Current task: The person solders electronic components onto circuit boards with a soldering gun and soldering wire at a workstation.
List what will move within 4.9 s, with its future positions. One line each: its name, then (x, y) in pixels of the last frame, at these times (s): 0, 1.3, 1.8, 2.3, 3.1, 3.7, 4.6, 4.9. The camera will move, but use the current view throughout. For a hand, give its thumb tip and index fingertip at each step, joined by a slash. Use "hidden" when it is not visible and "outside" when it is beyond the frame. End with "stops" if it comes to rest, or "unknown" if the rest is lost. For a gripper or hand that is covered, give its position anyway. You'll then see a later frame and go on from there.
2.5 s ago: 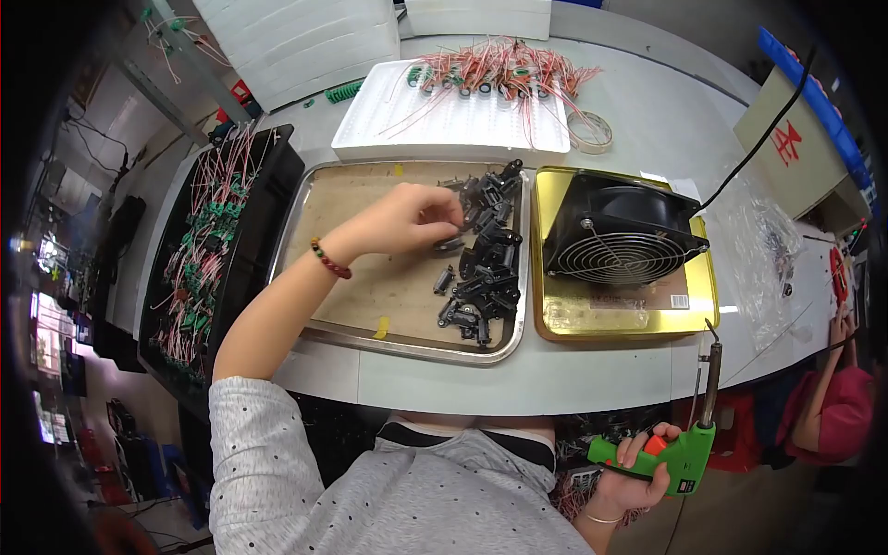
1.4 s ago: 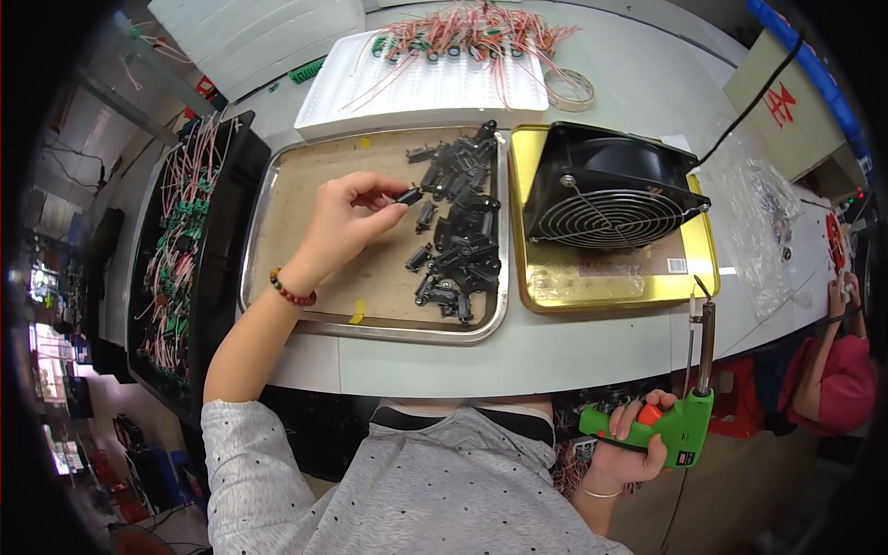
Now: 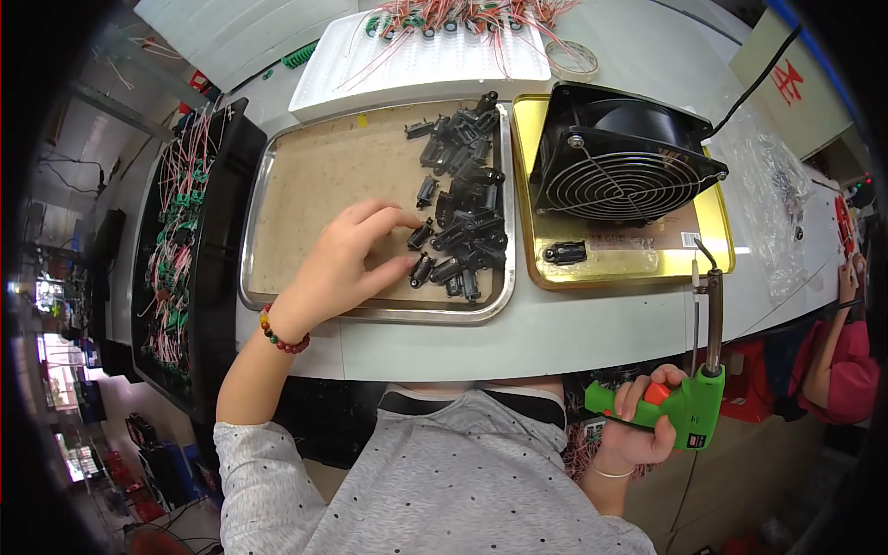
small black plastic holder: (420, 234) (371, 239) (612, 258) (614, 250) (599, 251) stops
green circuit board with wires: hidden hidden hidden hidden hidden hidden (354, 3) outside
left hand: (411, 254)/(411, 226) (368, 243)/(368, 232) (592, 263)/(598, 251) (583, 275)/(589, 259) (406, 30)/(411, 15) (401, 29)/(408, 16) outside outside
right hand: (665, 422)/(671, 371) (667, 420)/(675, 368) (669, 422)/(675, 372) (673, 419)/(679, 369) (681, 418)/(681, 375) (678, 412)/(678, 370) stops

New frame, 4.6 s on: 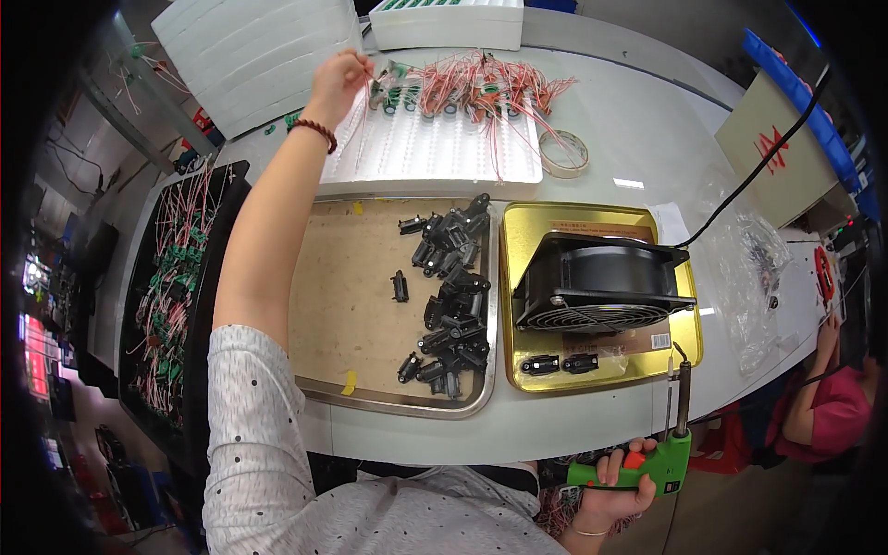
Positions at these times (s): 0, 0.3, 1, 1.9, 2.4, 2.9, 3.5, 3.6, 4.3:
green soldering gun: (667, 461) (668, 464) (670, 465) (667, 469) (667, 466) (661, 469) (668, 471) (667, 471) (634, 479)
green circuit board with wires: (369, 69) (366, 35) (295, 147) (545, 387) (526, 359) (521, 351) (526, 342) (526, 339) (528, 334)
left hand: (358, 62)/(362, 52) (365, 35)/(371, 29) (306, 146)/(307, 147) (552, 412)/(553, 405) (538, 380)/(540, 378) (532, 370)/(535, 367) (539, 360)/(535, 364) (540, 358)/(534, 362) (549, 347)/(531, 344)
right hand: (648, 476)/(650, 439) (648, 479)/(651, 443) (651, 481)/(653, 443) (649, 488)/(652, 448) (647, 487)/(649, 445) (642, 491)/(642, 450) (646, 492)/(646, 451) (645, 492)/(646, 451) (611, 497)/(605, 462)

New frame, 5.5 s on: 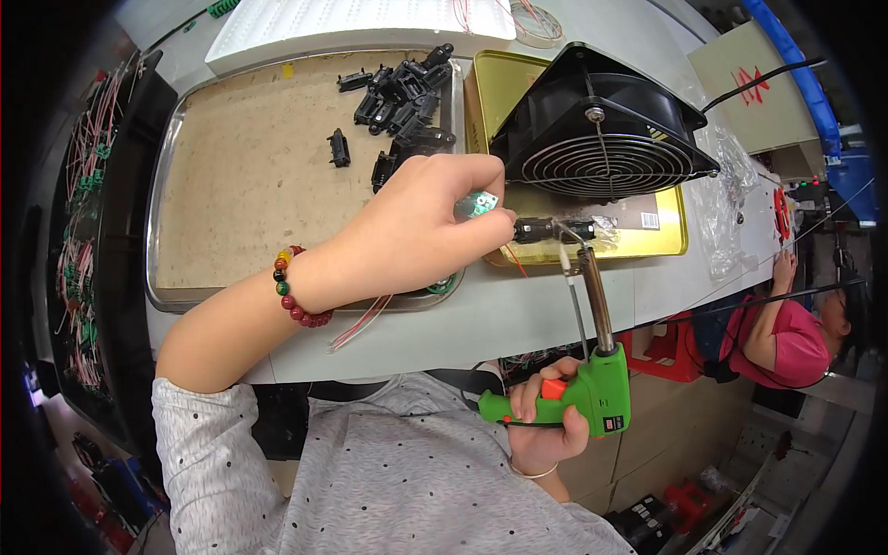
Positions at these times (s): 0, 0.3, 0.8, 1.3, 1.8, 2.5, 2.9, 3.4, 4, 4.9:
green soldering gun: (601, 390) (605, 387) (611, 382) (623, 380) (617, 381) (608, 384) (611, 385) (612, 387) (615, 385) (617, 382)
green circuit board with wires: (479, 205) (481, 204) (494, 203) (499, 211) (498, 185) hidden hidden hidden hidden (497, 209)
left hand: (496, 218)/(475, 220) (503, 217)/(476, 217) (517, 217)/(487, 215) (520, 226)/(504, 211) (493, 210)/(505, 202) (499, 207)/(489, 203) (511, 209)/(496, 205) (507, 209)/(495, 205) (508, 213)/(497, 208) (509, 235)/(499, 191)

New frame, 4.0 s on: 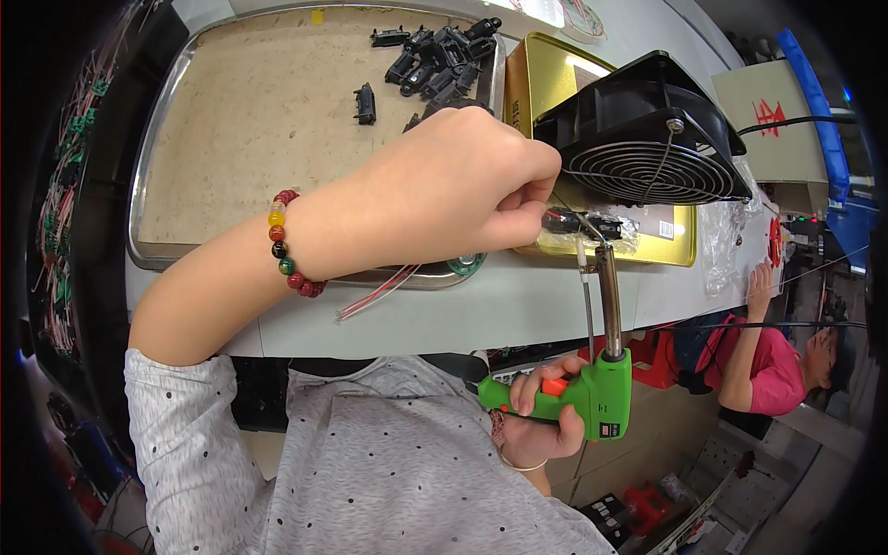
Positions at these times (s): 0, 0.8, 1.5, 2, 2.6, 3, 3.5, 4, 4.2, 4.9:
green circuit board with wires: hidden (514, 200) hidden (106, 112) hidden hidden hidden hidden hidden hidden
left hand: (522, 204)/(511, 197) (523, 230)/(519, 181) unknown
right hand: (572, 415)/(567, 361) (577, 405)/(583, 353) (568, 387)/(573, 341) (572, 394)/(579, 349) (565, 387)/(574, 341) (568, 401)/(577, 356) (572, 399)/(580, 357) (570, 400)/(579, 357) (572, 401)/(581, 359) (567, 396)/(577, 354)

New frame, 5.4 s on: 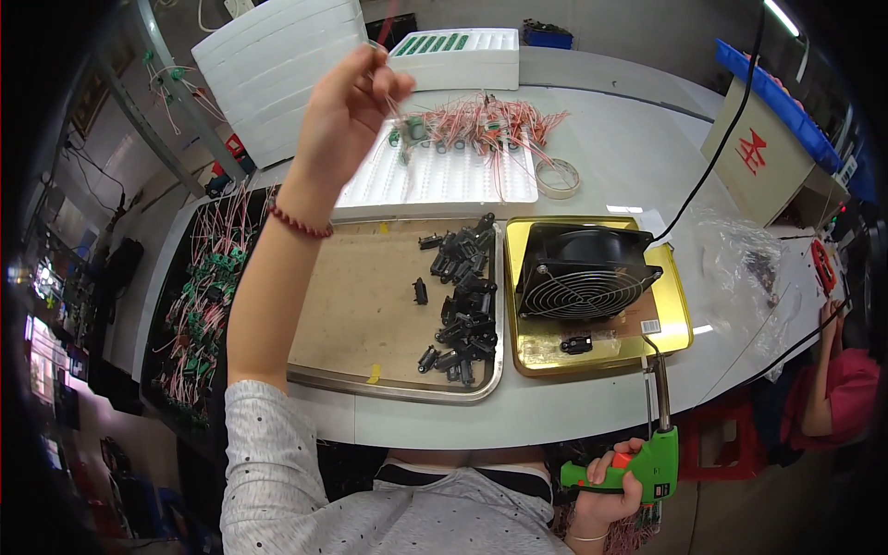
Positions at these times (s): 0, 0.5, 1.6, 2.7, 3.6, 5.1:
green circuit board with wires: (376, 50) (561, 358) (547, 337) (546, 343) hidden hidden
left hand: (362, 51)/(387, 60) (573, 363)/(575, 377) (566, 359)/(561, 357) (563, 357)/(556, 357) (571, 338)/(570, 331) (565, 346)/(575, 331)
right hand: (632, 475)/(637, 438) (633, 475)/(638, 437) (634, 473)/(638, 434) (636, 474)/(641, 434) (628, 478)/(635, 437) (616, 475)/(619, 442)

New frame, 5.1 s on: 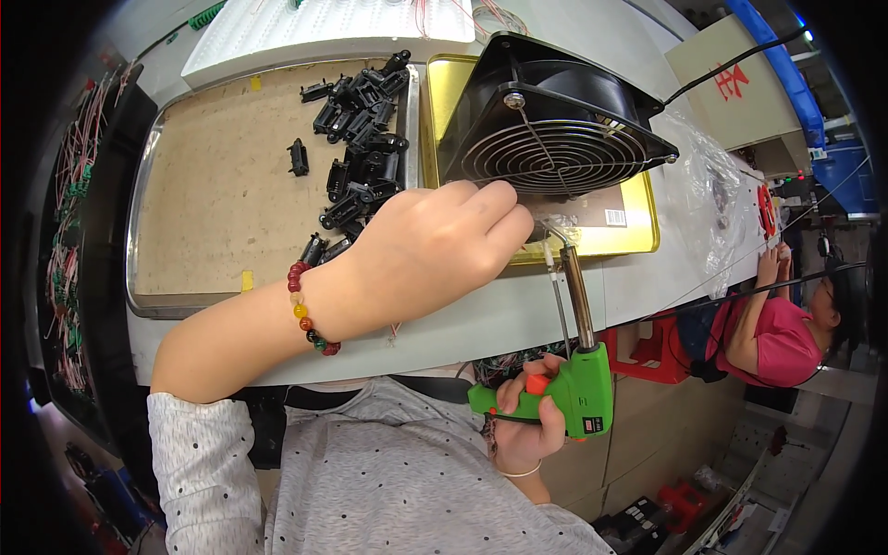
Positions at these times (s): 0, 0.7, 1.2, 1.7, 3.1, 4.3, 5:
left hand: (488, 237)/(505, 218) (483, 236)/(503, 216) (486, 235)/(506, 215) (485, 237)/(508, 217) (481, 246)/(501, 228) (470, 240)/(477, 230) (472, 231)/(474, 230)
right hand: (549, 400)/(550, 357) (547, 399)/(550, 358) (554, 405)/(558, 361) (559, 405)/(562, 363) stops

